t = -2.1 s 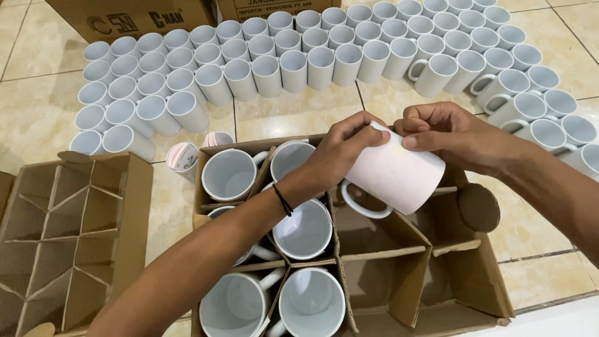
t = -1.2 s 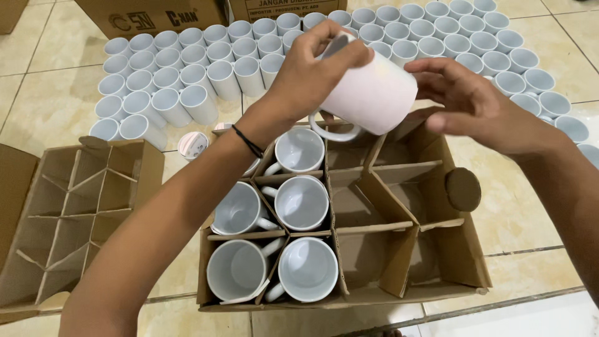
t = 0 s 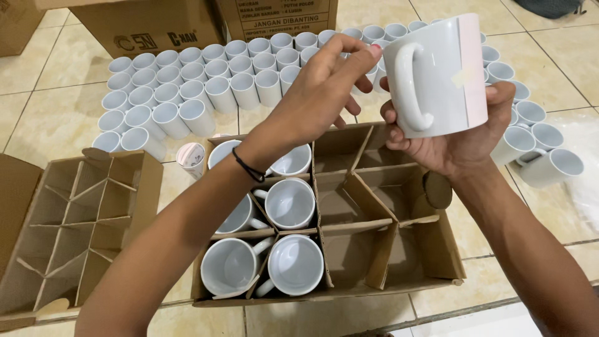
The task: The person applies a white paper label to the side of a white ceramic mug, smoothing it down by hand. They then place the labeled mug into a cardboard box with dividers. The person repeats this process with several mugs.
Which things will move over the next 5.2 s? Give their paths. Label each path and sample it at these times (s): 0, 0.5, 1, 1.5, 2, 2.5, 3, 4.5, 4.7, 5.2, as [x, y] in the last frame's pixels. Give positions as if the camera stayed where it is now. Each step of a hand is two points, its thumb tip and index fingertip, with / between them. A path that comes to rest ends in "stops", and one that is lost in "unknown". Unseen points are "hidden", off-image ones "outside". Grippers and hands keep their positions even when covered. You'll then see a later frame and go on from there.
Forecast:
white mug with taped pink label: [436, 77] [400, 84] [379, 94] [342, 120] [343, 132] [354, 139] [350, 149] hidden hidden [333, 151]
left hand: [376, 54]/[376, 69] [426, 108]/[398, 18] [404, 102]/[375, 64] [355, 132]/[349, 88] [354, 148]/[356, 107] [354, 170]/[360, 127] [351, 175]/[349, 145] [384, 164]/[389, 136] [383, 159]/[381, 124] [302, 119]/[301, 119]
right hand: [485, 95]/[395, 73] [363, 133]/[420, 76] [352, 130]/[409, 85] [376, 169]/[367, 143] [374, 174]/[372, 152] [377, 174]/[373, 151] [377, 176]/[368, 148] [399, 190]/[376, 160] [396, 167]/[382, 137] [269, 111]/[265, 82]

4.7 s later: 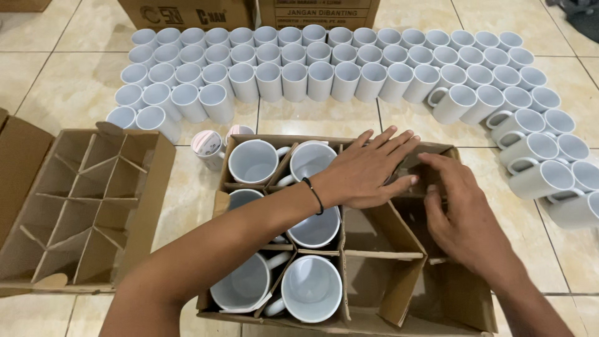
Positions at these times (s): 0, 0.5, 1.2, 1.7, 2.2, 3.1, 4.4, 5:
white ceramic mug: [216, 103] [216, 103] [216, 103] [220, 101] [229, 61] [351, 67] [209, 57] [186, 92]
left hand: [418, 185]/[419, 145] [333, 127]/[331, 126] [207, 112]/[210, 107] [217, 106]/[220, 104] [240, 41]/[222, 51] [335, 14]/[301, 54] [180, 42]/[201, 56] [163, 83]/[179, 95]
right hand: [432, 197]/[421, 162] [303, 118]/[303, 85] [217, 108]/[210, 95] [234, 103]/[228, 91] [264, 97]/[269, 42] [364, 79]/[352, 66] [257, 80]/[260, 95] [256, 133]/[214, 141]

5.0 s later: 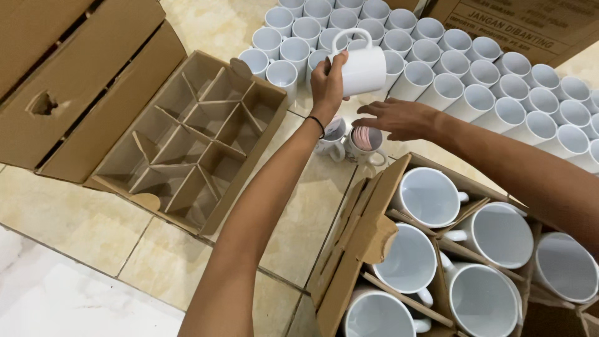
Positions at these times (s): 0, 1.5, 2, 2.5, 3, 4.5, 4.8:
white ceramic mug: [359, 71] [372, 72] [419, 45] outside outside outside outside
pale pink paper label: hidden [364, 133] [499, 51] outside outside outside outside
left hand: [347, 54]/[346, 70] [358, 57]/[357, 74] [415, 31]/[403, 44] outside outside outside/[593, 176] outside/[582, 194]
right hand: [390, 139]/[345, 130] [387, 128]/[373, 133] [525, 60]/[527, 64] outside outside outside outside

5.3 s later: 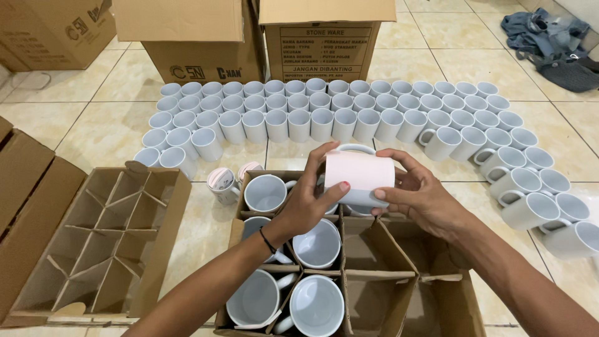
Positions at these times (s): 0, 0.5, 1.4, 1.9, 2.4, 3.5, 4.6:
left hand: [345, 188]/[335, 145] [348, 198]/[345, 164] [351, 195]/[349, 166] [353, 193]/[351, 160] [354, 194]/[352, 160] [344, 188]/[342, 162] [344, 191]/[341, 165]
right hand: [377, 201]/[376, 161] [379, 207]/[379, 164] [383, 202]/[380, 166] [383, 201]/[377, 164] [385, 200]/[379, 163] [421, 197]/[411, 140] [448, 278]/[444, 270]

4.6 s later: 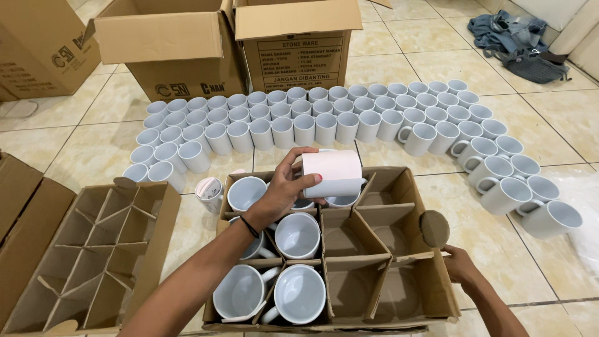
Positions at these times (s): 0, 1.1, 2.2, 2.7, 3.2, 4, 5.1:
white ceramic mug: [331, 174] [331, 173] [331, 166] [330, 168] [323, 156] [327, 154] [331, 153]
pale pink paper label: [331, 166] [331, 165] [335, 163] [335, 165] [323, 151] [327, 149] [332, 152]
left hand: [321, 183]/[317, 160] [320, 183]/[316, 159] [326, 191]/[312, 158] [330, 195]/[316, 162] [317, 172]/[305, 145] [319, 173]/[305, 147] [330, 184]/[308, 152]
right hand: [435, 265]/[431, 258] [436, 282]/[439, 271] [345, 186]/[370, 200] [343, 190]/[371, 201] [328, 169]/[358, 141] [332, 164]/[365, 141] [343, 182]/[368, 145]

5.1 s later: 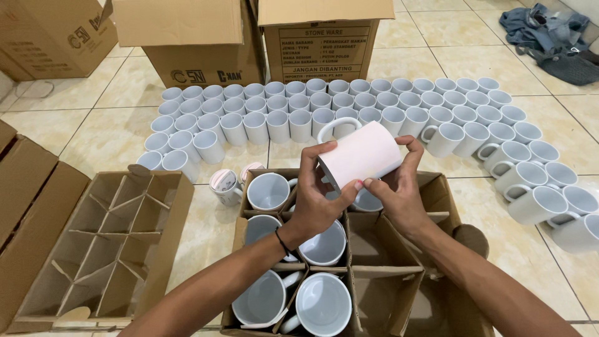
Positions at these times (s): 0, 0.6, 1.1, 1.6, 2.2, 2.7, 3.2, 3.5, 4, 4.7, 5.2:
white ceramic mug: [359, 156] [359, 156] [370, 183] [367, 176] [357, 177] [349, 166] [350, 167] [349, 166] [349, 166] [348, 168] [352, 187]
pale pink paper label: [360, 154] [360, 154] [374, 185] [367, 184] [357, 185] [351, 172] [352, 173] [351, 172] [351, 172] [349, 175] [350, 192]
small piece of tape: hidden hidden hidden hidden hidden hidden hidden hidden hidden [435, 189] [346, 177]
left hand: [359, 191]/[334, 153] [356, 189]/[333, 152] [365, 218]/[357, 173] [349, 180]/[343, 152] [337, 178]/[334, 159] [331, 167]/[326, 153] [332, 167]/[325, 152] [329, 169]/[325, 154] [329, 167]/[325, 154] [327, 167]/[325, 155] [336, 172]/[343, 162]
right hand: [370, 188]/[400, 149] [386, 176]/[401, 153] [403, 160]/[374, 166] [401, 167]/[383, 155] [557, 204]/[537, 185] [465, 265]/[461, 256] [462, 269]/[459, 266] [465, 277]/[458, 275] [457, 289]/[459, 262] [448, 193]/[457, 176] [353, 173]/[344, 159]

